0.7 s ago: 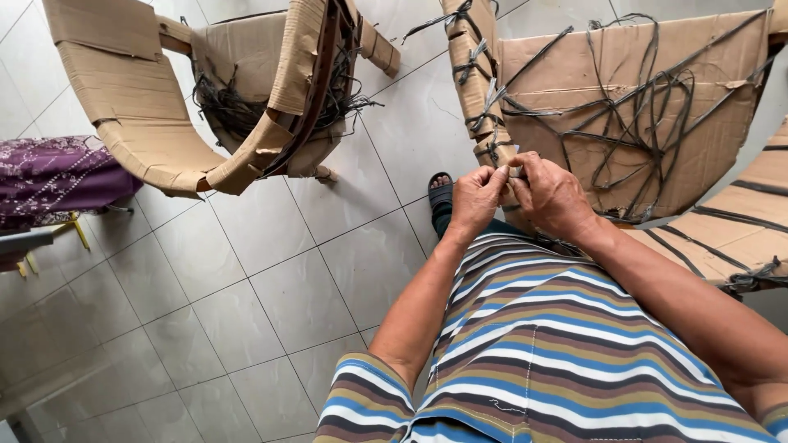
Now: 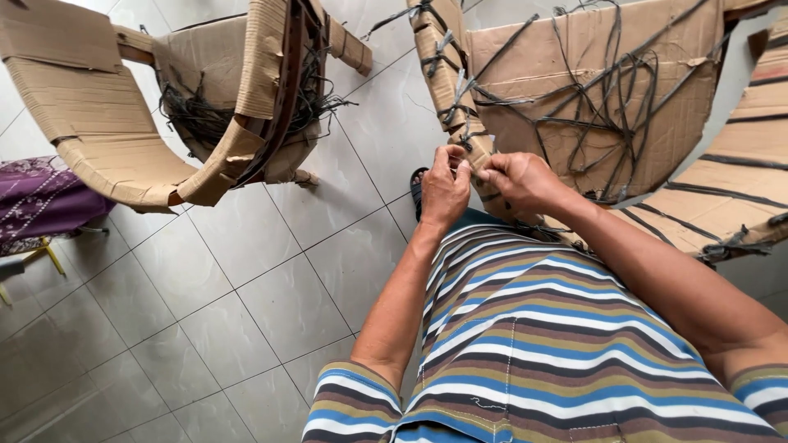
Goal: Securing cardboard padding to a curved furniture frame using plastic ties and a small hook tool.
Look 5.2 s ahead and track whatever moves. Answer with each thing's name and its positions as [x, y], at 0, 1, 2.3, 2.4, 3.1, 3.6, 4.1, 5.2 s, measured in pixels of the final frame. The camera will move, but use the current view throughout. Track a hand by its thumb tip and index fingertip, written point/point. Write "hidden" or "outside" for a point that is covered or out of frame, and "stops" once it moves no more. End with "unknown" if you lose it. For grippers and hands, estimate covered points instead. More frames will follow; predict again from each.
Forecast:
short black plastic tie: [474, 169] [490, 159] [473, 150] [473, 148] [474, 156] [473, 154] [475, 161] [491, 149]
left hand: [463, 163]/[461, 152] [463, 170]/[467, 173] [476, 144]/[478, 146] [469, 142]/[477, 141] [479, 167]/[469, 145] [472, 159]/[474, 154] [485, 165]/[484, 156] [497, 167]/[494, 164]
right hand: [480, 177]/[477, 179] [528, 155]/[531, 159] [484, 155]/[487, 152] [485, 153]/[488, 151] [487, 159]/[481, 152] [482, 158]/[481, 162] [486, 158]/[483, 163] [618, 157]/[612, 156]

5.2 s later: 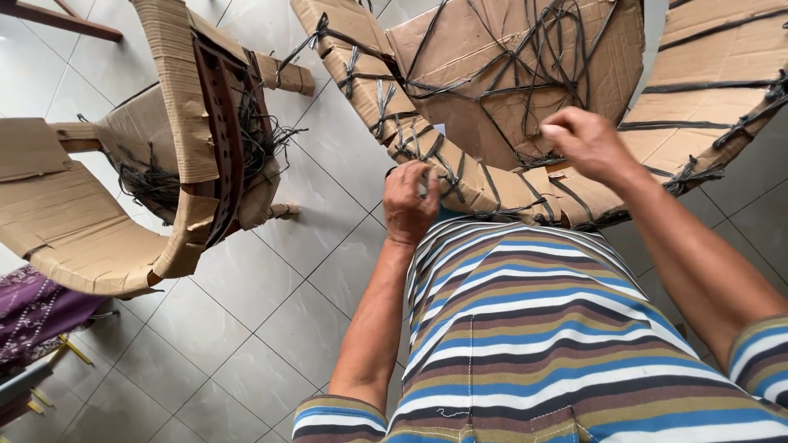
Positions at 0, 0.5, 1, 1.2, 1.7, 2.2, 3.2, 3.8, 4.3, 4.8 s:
cardboard-wrapped curved chair bound with ties: [523, 105] [530, 108] [534, 104] [527, 103] [532, 89] [555, 73] [556, 72] [565, 92] [582, 102] [582, 102]
long black plastic tie: hidden hidden hidden hidden hidden hidden [587, 103] [632, 40] [640, 96] [624, 136]
left hand: [435, 170]/[431, 169] [485, 156]/[476, 161] [489, 156]/[482, 161] [487, 160]/[481, 160] [486, 158]/[479, 158] [481, 151]/[478, 149] [480, 147]/[478, 147] [478, 164]/[473, 162] [583, 149]/[561, 108] [612, 164]/[596, 175]
right hand: [548, 128]/[544, 127] [627, 162]/[625, 164] [619, 164]/[620, 161] [622, 163]/[623, 161] [624, 164]/[621, 158] [601, 172]/[594, 169] [609, 86]/[613, 101] [709, 6]/outside [707, 89]/[660, 74] [667, 133]/[661, 82]

